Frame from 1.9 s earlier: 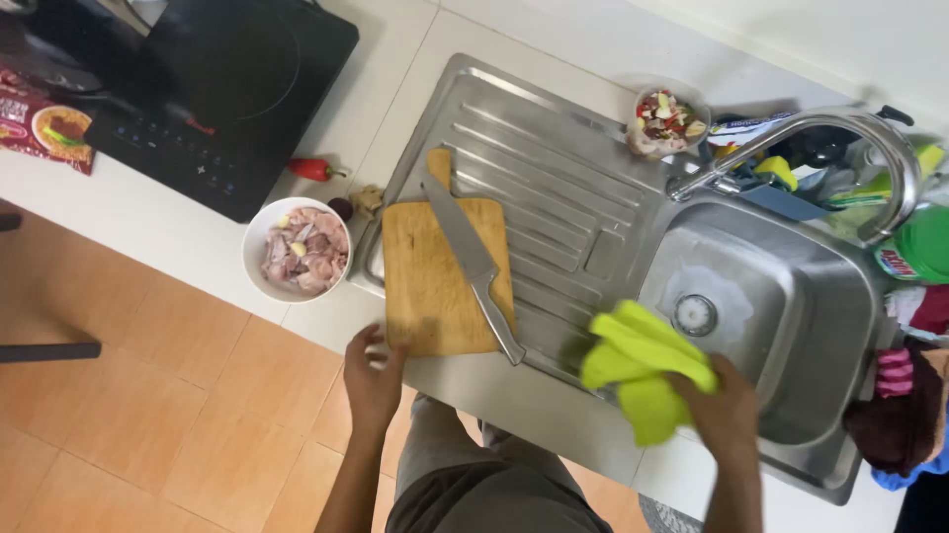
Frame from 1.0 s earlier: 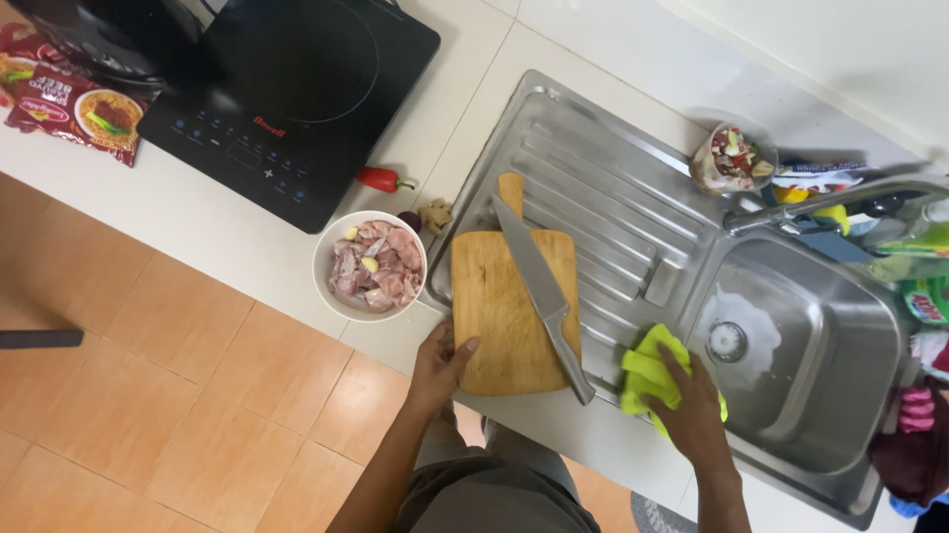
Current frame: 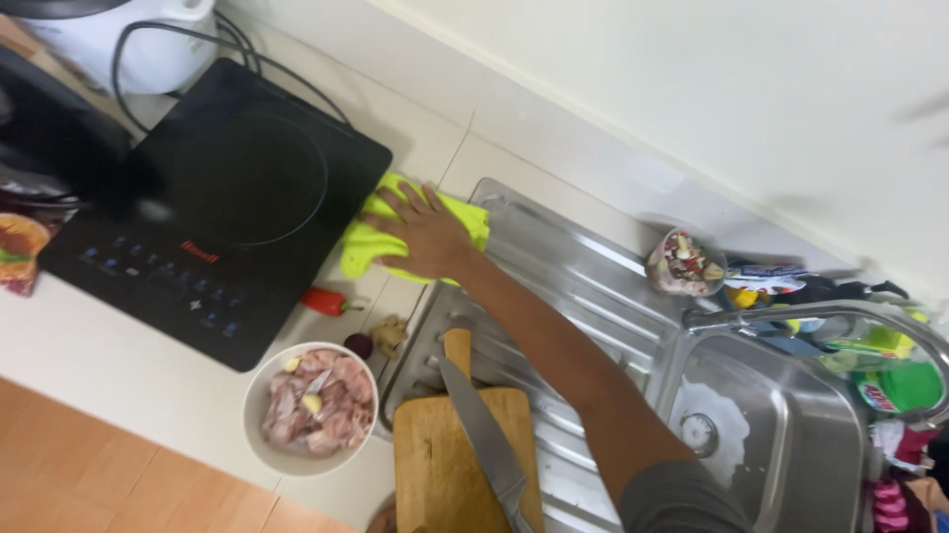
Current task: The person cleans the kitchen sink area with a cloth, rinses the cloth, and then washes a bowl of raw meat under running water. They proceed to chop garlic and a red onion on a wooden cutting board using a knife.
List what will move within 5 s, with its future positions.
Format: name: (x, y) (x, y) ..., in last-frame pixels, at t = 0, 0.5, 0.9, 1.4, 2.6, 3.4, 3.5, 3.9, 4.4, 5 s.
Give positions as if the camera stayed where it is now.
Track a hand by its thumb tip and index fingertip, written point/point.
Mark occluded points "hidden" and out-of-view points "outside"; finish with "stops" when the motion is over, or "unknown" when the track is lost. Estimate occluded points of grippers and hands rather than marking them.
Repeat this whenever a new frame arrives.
neon yellow cloth: (408, 230) (501, 179) (605, 203) (525, 114) (629, 365) (467, 358) (462, 372) (665, 470) (432, 466) (686, 521)
wooden cutting board: (479, 480) (473, 463) (483, 457) (475, 459) (486, 480) outside outside outside outside outside
steel chef's knife: (506, 463) (501, 448) (510, 437) (501, 445) (517, 466) outside outside outside outside outside
right hand: (375, 263)/(364, 218) (481, 181)/(483, 144) (599, 205)/(621, 178) (514, 145)/(491, 116) (606, 376)/(620, 342) (449, 372)/(469, 334) (437, 398)/(451, 351) (662, 482)/(678, 462) (430, 503)/(429, 455) (688, 526)/(704, 517)

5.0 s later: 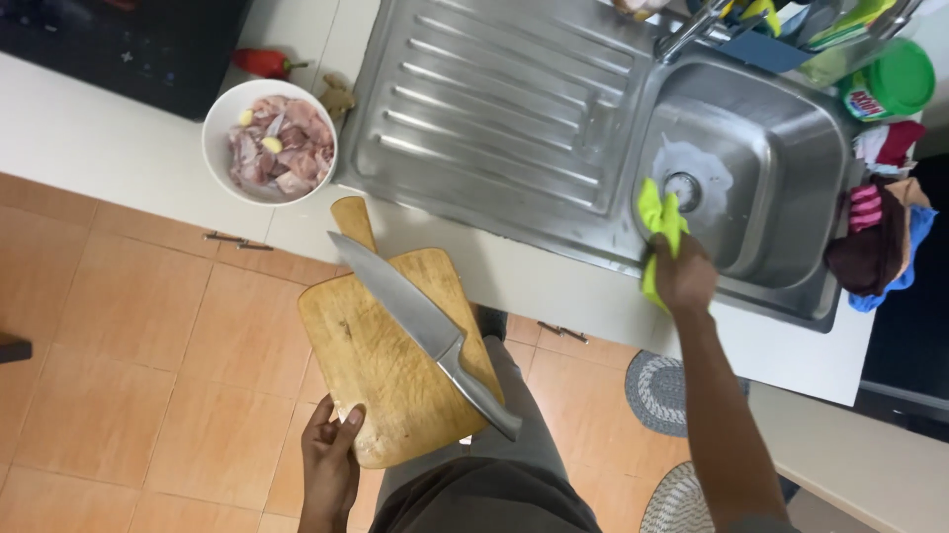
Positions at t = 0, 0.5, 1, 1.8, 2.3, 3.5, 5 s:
neon yellow cloth: (660, 237) (570, 166) (669, 82) (702, 92) (709, 209) (943, 330) (797, 222)
wooden cutting board: (397, 355) (460, 274) (477, 194) (493, 137) (493, 115) (501, 104) (501, 104)
steel chef's knife: (427, 329) (488, 251) (503, 172) (519, 114) (521, 93) stops
left hand: (356, 411)/(354, 386) (425, 333)/(418, 313) (445, 257)/(435, 241) (456, 190)/(449, 185) (444, 130)/(419, 133) (659, 329)/(641, 288) (675, 234)/(660, 192)
right hand: (660, 236)/(676, 227) (516, 194)/(534, 141) (633, 105)/(661, 74) (620, 135)/(644, 91) (633, 255)/(652, 217) (865, 335)/(891, 328) (743, 229)/(748, 206)

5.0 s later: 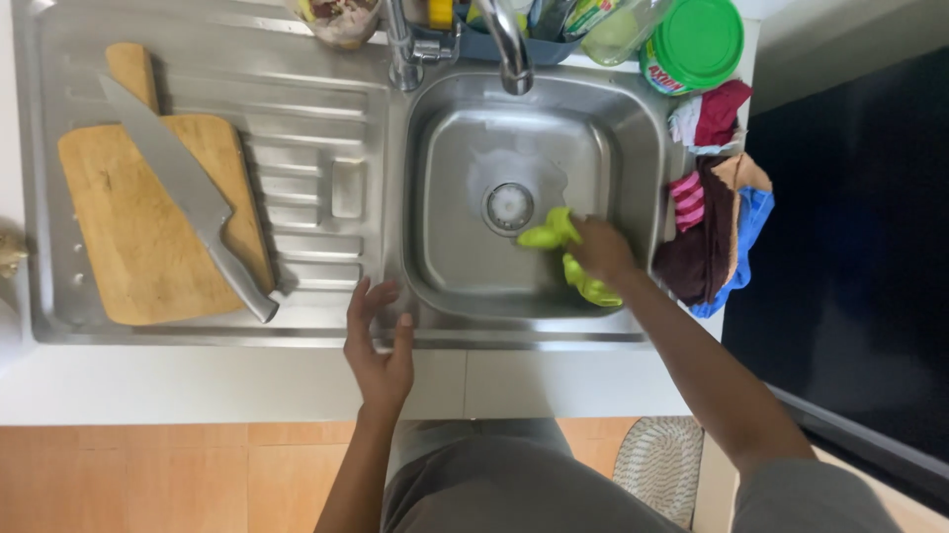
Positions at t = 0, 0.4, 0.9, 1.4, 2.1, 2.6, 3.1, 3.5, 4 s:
neon yellow cloth: (575, 255) (554, 187) (601, 237) (577, 221) (577, 221) (577, 221) (577, 221) (571, 229) (525, 200)
chrome faucet handle: (443, 49) (443, 49) (447, 33) (444, 36) (448, 22) (449, 24) (447, 20) (453, 25) (448, 14)
left hand: (406, 317)/(370, 278) (458, 282)/(435, 249) (465, 25)/(453, 12) (471, 51)/(440, 6) (465, 18)/(452, 7) (462, 18)/(450, 9) (461, 18)/(448, 10) (475, 42)/outside (462, 5)/(451, 0)
right hand: (565, 247)/(570, 218) (547, 179)/(558, 151) (582, 220)/(592, 199) (483, 131)/(475, 147) (508, 204)/(508, 197) (517, 201)/(517, 190) (503, 204)/(504, 200) (551, 232)/(549, 186) (510, 179)/(524, 156)

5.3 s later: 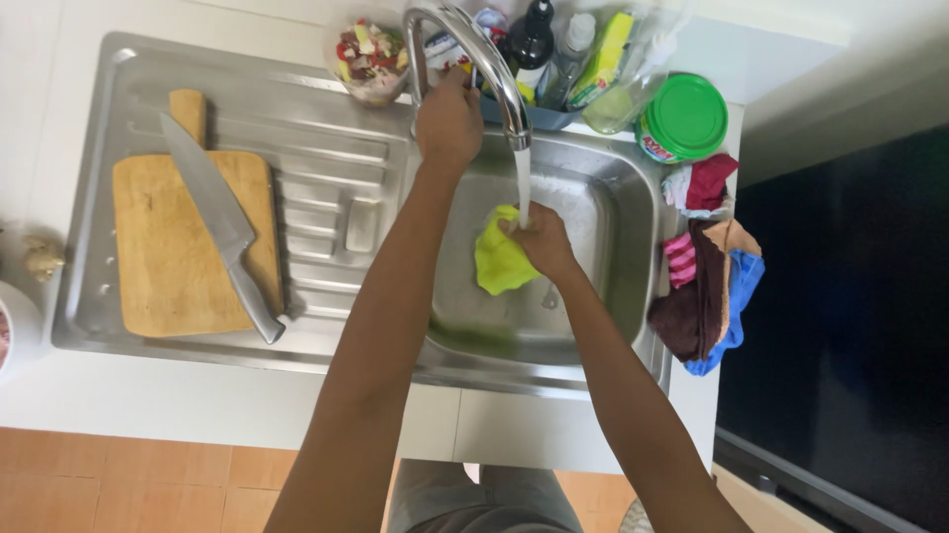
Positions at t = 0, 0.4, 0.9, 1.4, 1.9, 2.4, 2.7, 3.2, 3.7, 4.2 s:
neon yellow cloth: (504, 253) (501, 234) (509, 235) (555, 218) (540, 239) (559, 273) (570, 268) (534, 264) (524, 270) (515, 275)
chrome faucet handle: (470, 83) (473, 80) (473, 85) (458, 111) stops
left hand: (475, 90)/(468, 82) (479, 88)/(469, 81) (480, 99)/(471, 94) (534, 252)/(523, 193) (535, 272)/(520, 245) (548, 238)/(552, 234) (583, 269)/(571, 267) (589, 327)/(586, 321) (564, 312)/(562, 305) (543, 312)/(540, 310)
right hand: (501, 223)/(504, 214) (515, 209)/(520, 195) (524, 202)/(528, 194) (582, 202)/(588, 191) (582, 224)/(567, 209) (561, 255)/(561, 249) (576, 225)/(556, 239) (523, 289)/(535, 292) (512, 296)/(521, 298) (516, 249)/(520, 253)

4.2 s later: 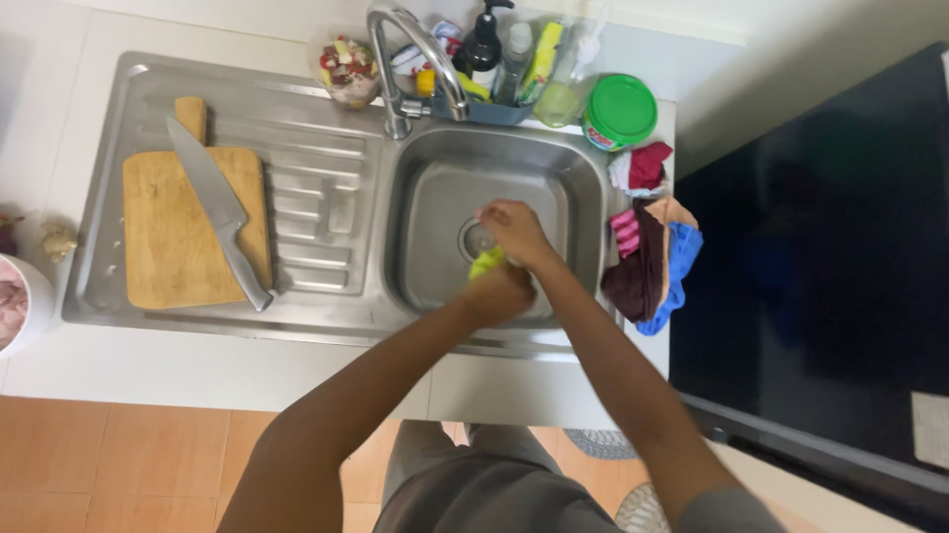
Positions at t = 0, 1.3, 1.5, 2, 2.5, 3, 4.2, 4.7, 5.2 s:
neon yellow cloth: (488, 265) (649, 258) stops
wooden cutting board: (196, 227) (196, 227) (196, 227) (196, 227) (217, 253) (259, 255) (254, 237) stops
steel chef's knife: (221, 210) (221, 210) (221, 210) (221, 210) (239, 242) (260, 235) (237, 220) stops
left hand: (511, 293)/(508, 291) (505, 313)/(493, 339) (419, 360)/(404, 380) (220, 497)/(213, 470) (77, 508)/(76, 486) outside outside outside outside
right hand: (479, 232)/(485, 237) (749, 263)/(751, 268) (652, 296)/(653, 306) (259, 422)/(259, 360) (139, 382)/(114, 342) (150, 382)/(161, 353) outside outside outside

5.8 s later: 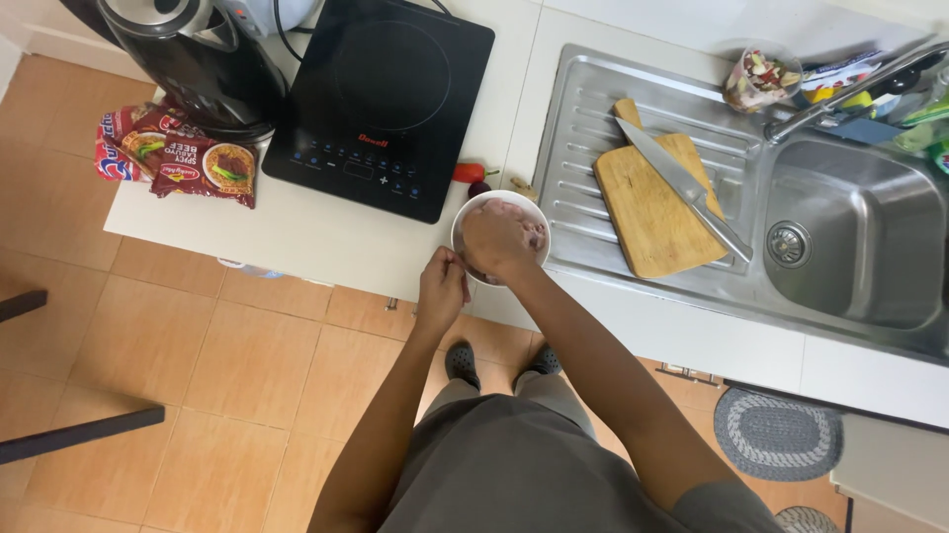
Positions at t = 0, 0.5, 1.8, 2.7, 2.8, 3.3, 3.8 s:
peeled garlic clove: hidden hidden (490, 259) hidden hidden hidden (618, 177)
piece of ginger root: (522, 188) (522, 188) (527, 193) (570, 170) (565, 173) (645, 206) (645, 206)
left hand: (457, 261)/(461, 267) (462, 265)/(458, 271) (505, 264)/(509, 250) (632, 165)/(630, 151) (634, 163)/(631, 152) (654, 170)/(655, 147) (487, 266)/(472, 265)
right hand: (467, 247)/(481, 225) (465, 261)/(483, 222) (528, 204)/(534, 190) (568, 192)/(568, 159) (571, 197)/(568, 174) (704, 211)/(705, 182) (807, 246)/(840, 218)

